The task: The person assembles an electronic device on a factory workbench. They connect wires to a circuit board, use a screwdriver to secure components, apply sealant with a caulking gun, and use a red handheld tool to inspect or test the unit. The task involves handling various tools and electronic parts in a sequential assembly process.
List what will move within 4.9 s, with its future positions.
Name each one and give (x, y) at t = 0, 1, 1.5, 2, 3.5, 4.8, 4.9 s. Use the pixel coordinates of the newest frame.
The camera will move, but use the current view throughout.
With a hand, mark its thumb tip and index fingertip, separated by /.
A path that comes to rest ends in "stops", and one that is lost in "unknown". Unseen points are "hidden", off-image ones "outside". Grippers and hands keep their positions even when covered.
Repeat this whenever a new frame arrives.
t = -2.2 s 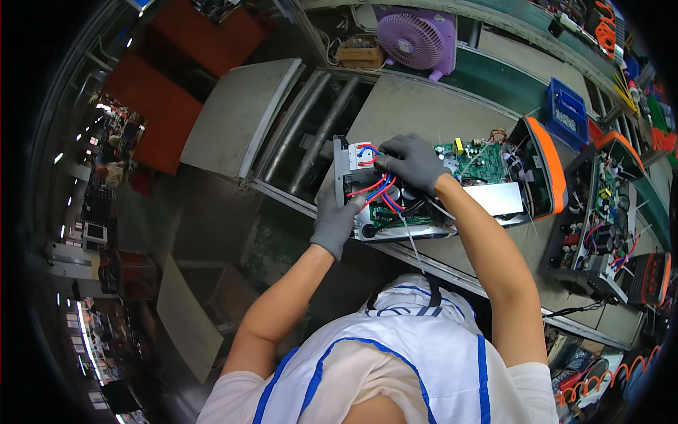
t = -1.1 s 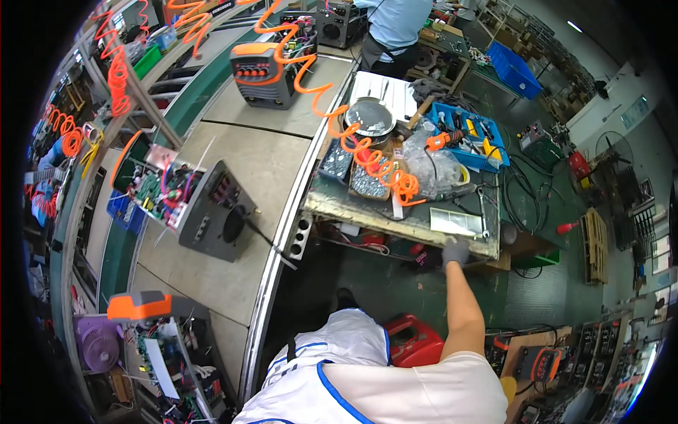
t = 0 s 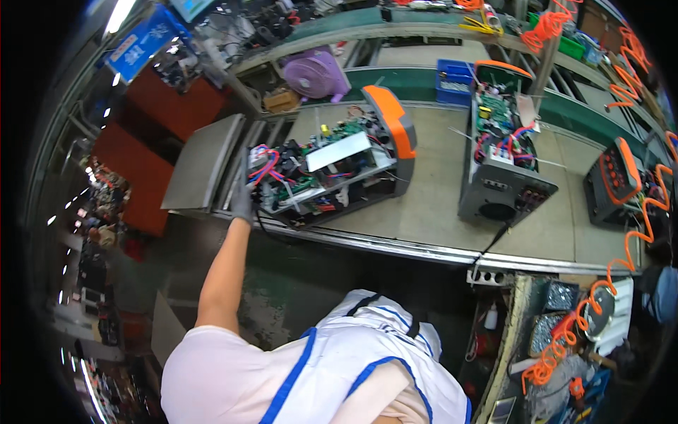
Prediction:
black-handled wire cutters: hidden (379, 222) (386, 201) (373, 205) (385, 206) (384, 195) (377, 191)
bunch of white cable tie offcuts: hidden hidden hidden hidden (377, 232) (369, 189) (366, 189)
left hand: (251, 185)/(246, 179) (351, 238)/(354, 249) (365, 202)/(372, 205) (365, 211)/(367, 214) (381, 234)/(371, 233) (369, 182)/(370, 187) (366, 184)/(367, 189)
right hand: (531, 417)/(537, 417) (382, 237)/(389, 217) (387, 215)/(388, 196) (380, 215)/(385, 203) (383, 219)/(396, 202) (384, 207)/(399, 189) (379, 204)/(392, 184)

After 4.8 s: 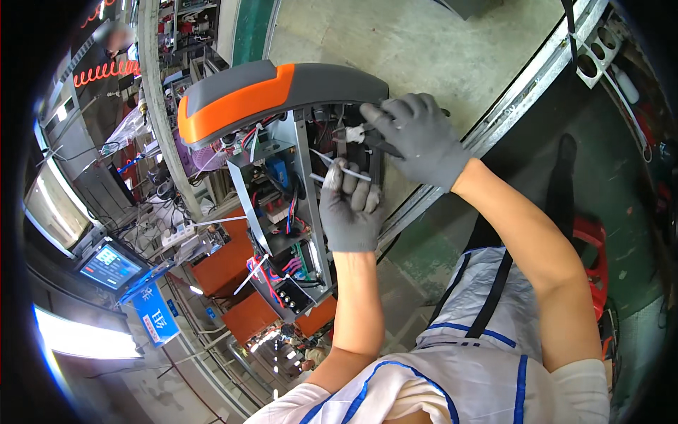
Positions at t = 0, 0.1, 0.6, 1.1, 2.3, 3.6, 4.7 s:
black-handled wire cutters: (371, 137) (358, 147) (352, 156) (341, 157) hidden (266, 207) (292, 251)
bunch of white cable tie offcuts: (341, 170) (337, 180) (341, 173) (336, 171) hidden (229, 175) (254, 230)
left hand: (330, 165)/(338, 170) (328, 175)/(336, 178) (334, 168)/(341, 173) (335, 167)/(336, 178) (307, 112)/(312, 110) (227, 185)/(247, 173) (255, 240)/(260, 224)
right hand: (393, 144)/(369, 107) (384, 149)/(355, 116) (364, 171)/(349, 127) (364, 169)/(348, 133) (337, 126)/(339, 106) (277, 215)/(241, 187) (311, 258)/(269, 236)

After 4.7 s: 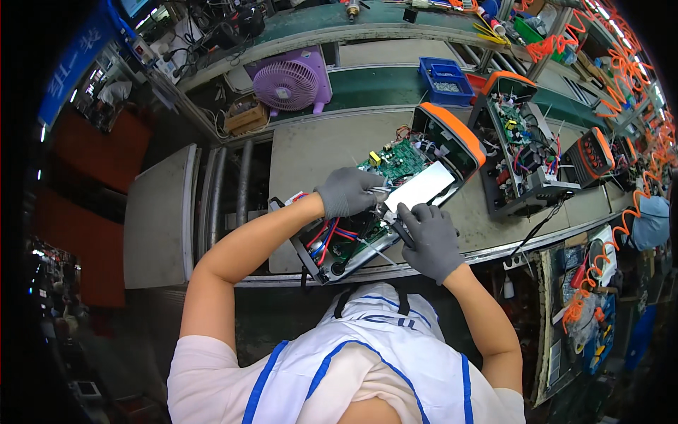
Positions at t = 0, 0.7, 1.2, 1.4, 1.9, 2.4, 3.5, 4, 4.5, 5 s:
black-handled wire cutters: (399, 229) (441, 168) (433, 165) (432, 165) (440, 160) (434, 156) (425, 292) (384, 295) (368, 265) (412, 251)
bunch of white cable tie offcuts: (379, 190) (431, 143) (425, 128) (425, 129) (419, 124) (437, 131) (398, 172) (382, 246) (380, 247) (322, 141)
left hand: (385, 197)/(379, 191) (428, 148)/(428, 141) (432, 138)/(423, 136) (432, 141)/(423, 137) (421, 129)/(412, 133) (433, 135)/(431, 137) (402, 186)/(396, 187) (370, 236)/(373, 232) (370, 230)/(375, 229) (328, 113)/(324, 128)
right hand: (413, 244)/(404, 207) (440, 185)/(450, 170) (433, 177)/(448, 155) (434, 176)/(447, 159) (438, 174)/(447, 159) (432, 170)/(445, 159) (449, 290)/(432, 277) (373, 311)/(393, 277) (357, 284)/(377, 252) (400, 267)/(421, 228)

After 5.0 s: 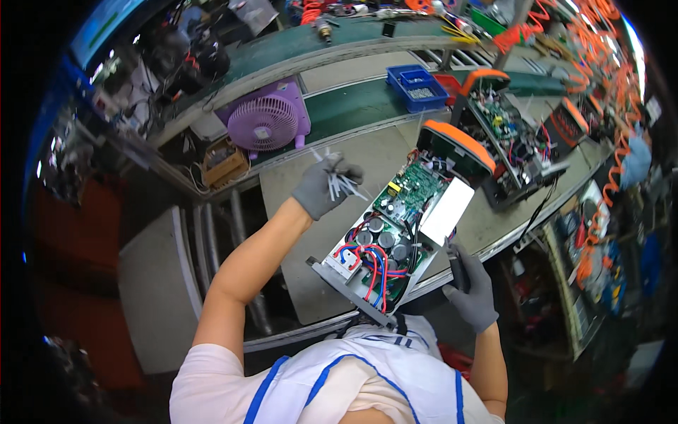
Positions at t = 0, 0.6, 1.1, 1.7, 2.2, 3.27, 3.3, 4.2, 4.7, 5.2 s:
open welding machine with orange front panel: (403, 220) (414, 224) (443, 223) (449, 234) (449, 234) (449, 234) (449, 234) (449, 234) (422, 242) (441, 245)
black-handled wire cutters: (458, 269) (466, 226) (485, 205) (425, 144) (423, 145) (393, 195) (392, 196) (388, 200) (393, 171) (503, 266)
bunch of white cable tie offcuts: (339, 182) (329, 252) (361, 196) (399, 129) (403, 131) (398, 211) (398, 212) (387, 217) (321, 299) (357, 372)
left hand: (338, 151)/(340, 169) (334, 250)/(339, 260) (394, 276)/(392, 274) (405, 134)/(407, 139) (410, 137)/(410, 143) (397, 214)/(398, 216) (397, 214)/(398, 215) (392, 214)/(397, 215) (320, 288)/(331, 291) (346, 368)/(352, 367)
right hand: (450, 286)/(460, 246) (449, 231)/(467, 215) (484, 221)/(481, 192) (436, 154)/(433, 133) (435, 150)/(433, 137) (407, 196)/(405, 190) (406, 198)/(406, 193) (408, 197)/(404, 196) (410, 169)/(376, 164) (560, 194)/(557, 174)

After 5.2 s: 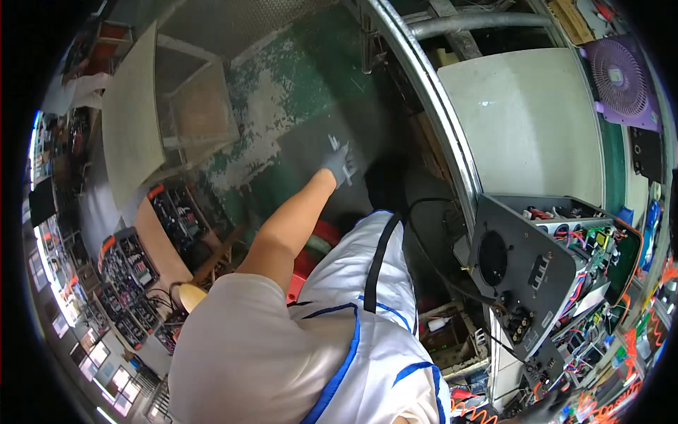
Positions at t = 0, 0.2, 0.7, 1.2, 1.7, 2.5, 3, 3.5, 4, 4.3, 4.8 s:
open welding machine with orange front panel: (546, 270) (546, 270) (546, 270) (546, 270) (546, 270) (574, 263) (575, 257) (563, 253) (572, 263) (568, 244) (580, 226)
black-handled wire cutters: (525, 342) (479, 364) (401, 388) (382, 376) hidden hidden hidden hidden hidden hidden hidden
bunch of white cable tie offcuts: (341, 157) (348, 170) hidden hidden hidden hidden hidden hidden hidden hidden hidden
left hand: (346, 142)/(348, 149) (357, 168)/(352, 180) (411, 166)/(409, 168) (462, 205)/(467, 211) (474, 267)/(460, 266) (577, 273)/(586, 258) (557, 297)/(555, 284) (632, 210)/(640, 195) (632, 212)/(637, 199) (608, 164)/(623, 145) (586, 142)/(612, 115)
right hand: (565, 389)/(574, 384) (482, 407)/(498, 404) (395, 383)/(406, 380) (388, 385)/(389, 380) (396, 381)/(393, 381) (508, 332)/(505, 317) (529, 341)/(522, 328) (528, 359)/(529, 344) (532, 316)/(538, 357) (526, 335)/(546, 351) (561, 332)/(589, 327)

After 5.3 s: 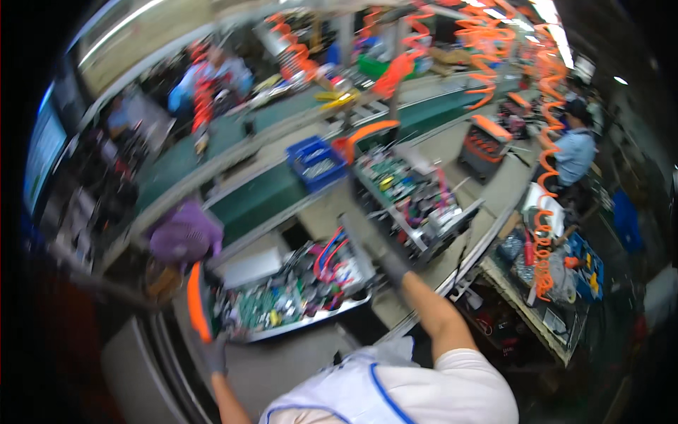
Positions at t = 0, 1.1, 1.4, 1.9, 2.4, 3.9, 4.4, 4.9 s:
open welding machine with orange front panel: (281, 288) (314, 280) (309, 277) (298, 283) (309, 278) (299, 284) stops
yellow caulking gun with sealant tube: (339, 88) (339, 88) (339, 88) (340, 83) (363, 90) (419, 340) (417, 338) (413, 338)
left hand: (221, 336)/(195, 321) (267, 340)/(230, 333) (269, 341)/(231, 336) (274, 335)/(237, 337) (273, 336)/(233, 334) (407, 288)/(413, 291) (397, 285)/(406, 293) (398, 287)/(404, 290)
right hand: (378, 251)/(373, 264) (395, 219)/(378, 226) (380, 159)/(364, 160) (348, 95)/(346, 101) (388, 93)/(386, 91) (429, 397)/(425, 391) (421, 387)/(427, 388) (411, 391)/(417, 386)

